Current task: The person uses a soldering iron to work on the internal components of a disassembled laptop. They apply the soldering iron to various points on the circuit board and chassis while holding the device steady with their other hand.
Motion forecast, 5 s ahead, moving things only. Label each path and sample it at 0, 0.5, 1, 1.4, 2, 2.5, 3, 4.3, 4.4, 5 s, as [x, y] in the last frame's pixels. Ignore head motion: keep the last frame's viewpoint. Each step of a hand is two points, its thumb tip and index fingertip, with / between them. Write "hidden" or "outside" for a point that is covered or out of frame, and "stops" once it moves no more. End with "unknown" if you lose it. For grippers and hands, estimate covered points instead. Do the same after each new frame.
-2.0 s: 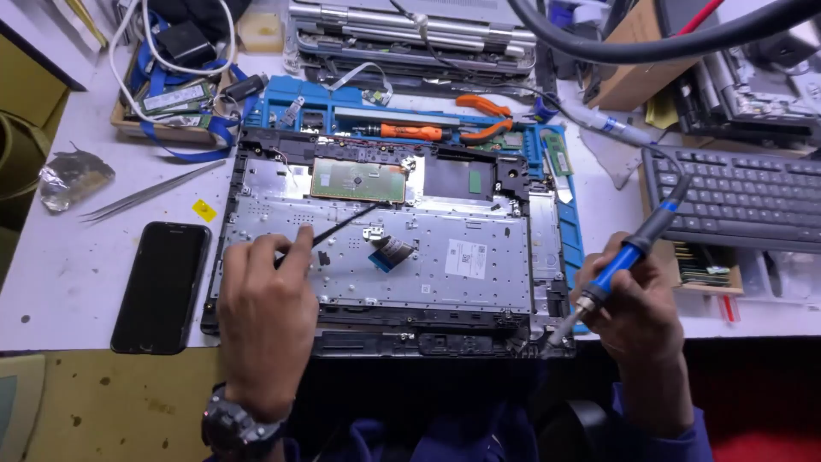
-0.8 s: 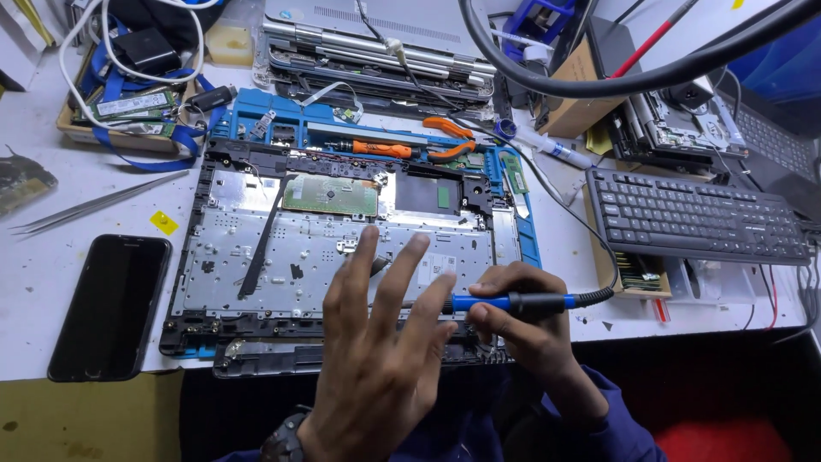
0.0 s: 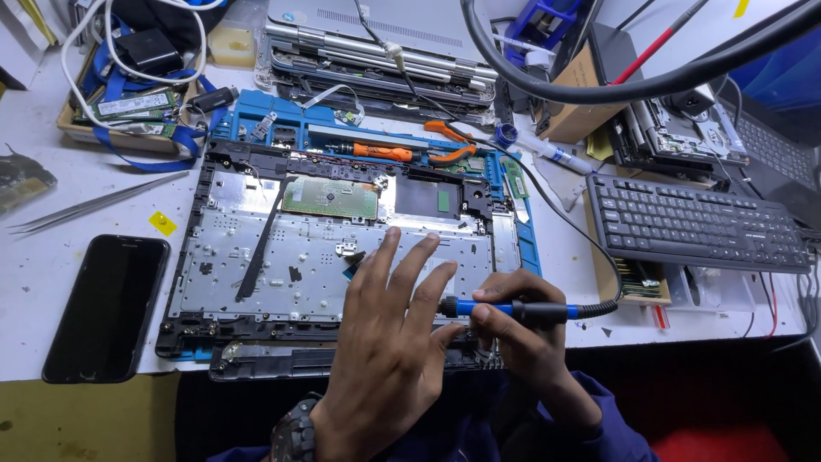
blue and black soldering iron: [508, 311] [507, 311] [512, 312] [573, 278] [559, 292] [550, 288] [549, 290] [512, 315] stops
left hand: [456, 320]/[453, 268] [444, 312]/[452, 286] [443, 308]/[462, 295] [437, 385]/[446, 378] [438, 354]/[441, 347] [429, 349]/[435, 344] [427, 351]/[435, 345] [449, 332]/[467, 297] [480, 352]/[467, 279] [460, 320]/[461, 299]
right hand: [476, 308]/[480, 302] [479, 311]/[482, 303] [482, 310]/[484, 304] [565, 282]/[562, 277] [555, 293]/[549, 293] [542, 292]/[539, 291] [542, 295]/[539, 293] [486, 322]/[496, 306] [492, 318]/[499, 306] [493, 314]/[500, 305]

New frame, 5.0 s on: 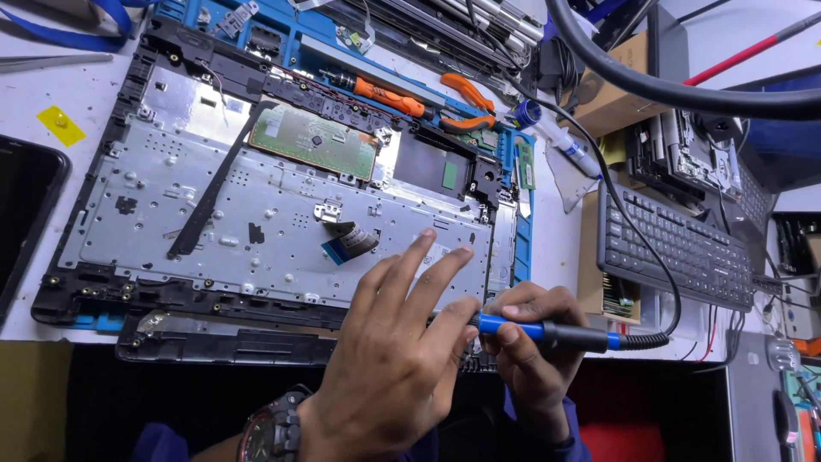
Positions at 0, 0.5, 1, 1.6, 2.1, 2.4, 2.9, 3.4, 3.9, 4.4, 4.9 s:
blue and black soldering iron: [536, 332] [571, 313] [559, 288] [557, 284] [556, 286] [556, 287] [555, 288] [560, 283] [553, 281] stops
left hand: [470, 331]/[474, 304] [496, 370]/[498, 298] [416, 345]/[421, 341] [416, 337]/[423, 338] [414, 332]/[422, 336] [412, 330]/[420, 331] [413, 332]/[420, 333] [407, 336]/[417, 335] [405, 336]/[415, 332] [406, 337]/[416, 331] [405, 325]/[414, 329]
right hand: [508, 330]/[515, 319] [548, 312]/[548, 302] [562, 284]/[547, 289] [552, 279]/[545, 286] [554, 283]/[546, 285] [551, 284]/[543, 287] [551, 286]/[543, 288] [556, 279]/[550, 283] [548, 276]/[546, 280] stops

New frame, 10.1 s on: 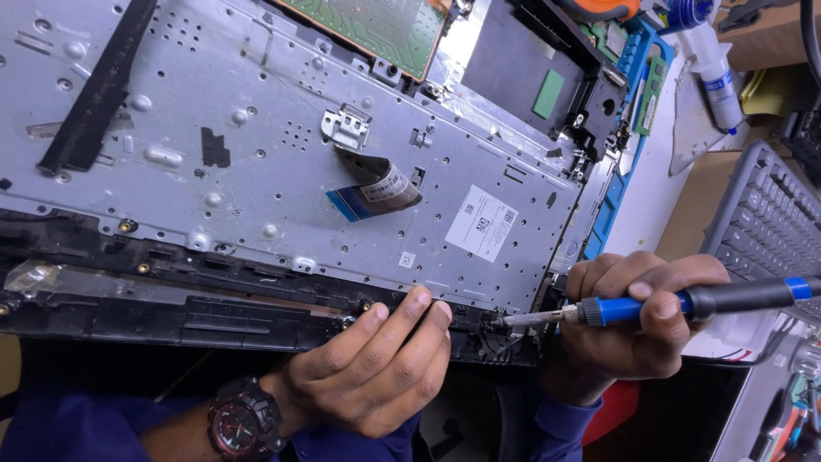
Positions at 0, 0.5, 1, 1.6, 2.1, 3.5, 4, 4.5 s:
blue and black soldering iron: [665, 305] [670, 304] [669, 304] [677, 303] [672, 309] [679, 313] [675, 314] [682, 312]
left hand: [437, 339]/[450, 333] [437, 339]/[450, 333] [438, 339]/[449, 335] [440, 343]/[449, 335] [440, 341]/[450, 330] [452, 337]/[458, 331] [448, 321]/[457, 328] [454, 333]/[461, 330]
right hand: [659, 298]/[651, 293] [665, 297]/[653, 294] [663, 296]/[654, 291] [668, 296]/[656, 293] [665, 306]/[653, 299] [678, 311]/[661, 302] [670, 315]/[657, 307] [681, 311]/[662, 304]

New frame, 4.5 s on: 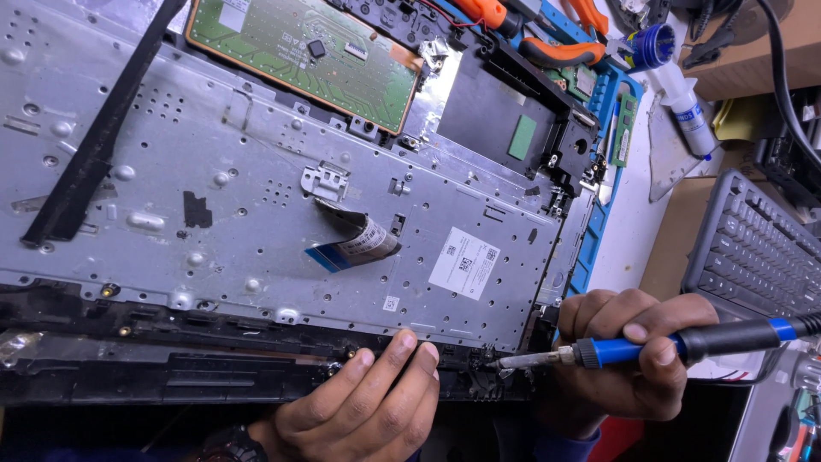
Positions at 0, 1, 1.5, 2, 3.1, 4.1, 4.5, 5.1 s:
blue and black soldering iron: [659, 345] [653, 343] [648, 342] [645, 340] [650, 348] [614, 458] [612, 455] outside
left hand: [433, 374]/[440, 370] [426, 362]/[437, 367] [424, 363]/[435, 369] [427, 378]/[440, 367] [423, 372]/[436, 367] [391, 420]/[415, 373] [395, 410]/[415, 367] [402, 402]/[417, 384]
right hand: [658, 344]/[640, 337] [649, 341]/[637, 332] [645, 339]/[634, 331] [642, 338]/[630, 329] [645, 350]/[630, 340] outside outside outside

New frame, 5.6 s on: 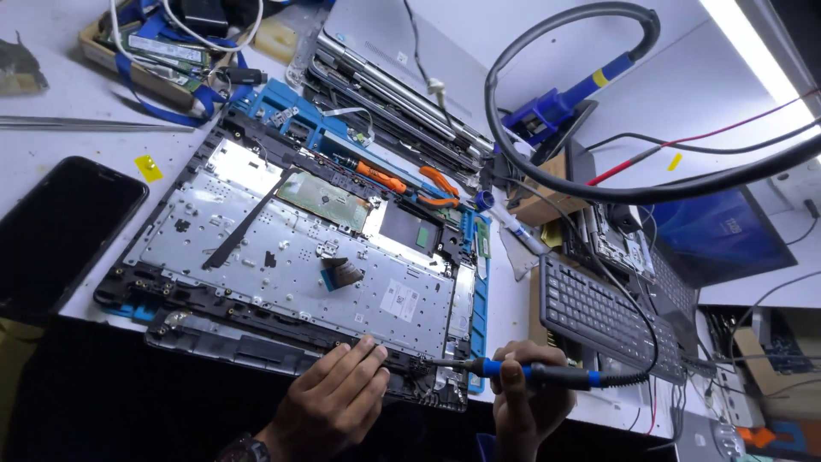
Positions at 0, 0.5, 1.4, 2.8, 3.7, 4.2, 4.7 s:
blue and black soldering iron: [520, 372] [524, 393] [498, 392] [478, 395] [500, 315] stops
left hand: [384, 386]/[387, 373] [379, 389]/[385, 371] [384, 344]/[388, 354] [373, 348]/[385, 344] [386, 346]/[394, 351] stops
right hand: [510, 359]/[513, 362] [512, 384]/[518, 382] [498, 391]/[509, 387] [482, 390]/[491, 386] [499, 311]/[492, 319] stops

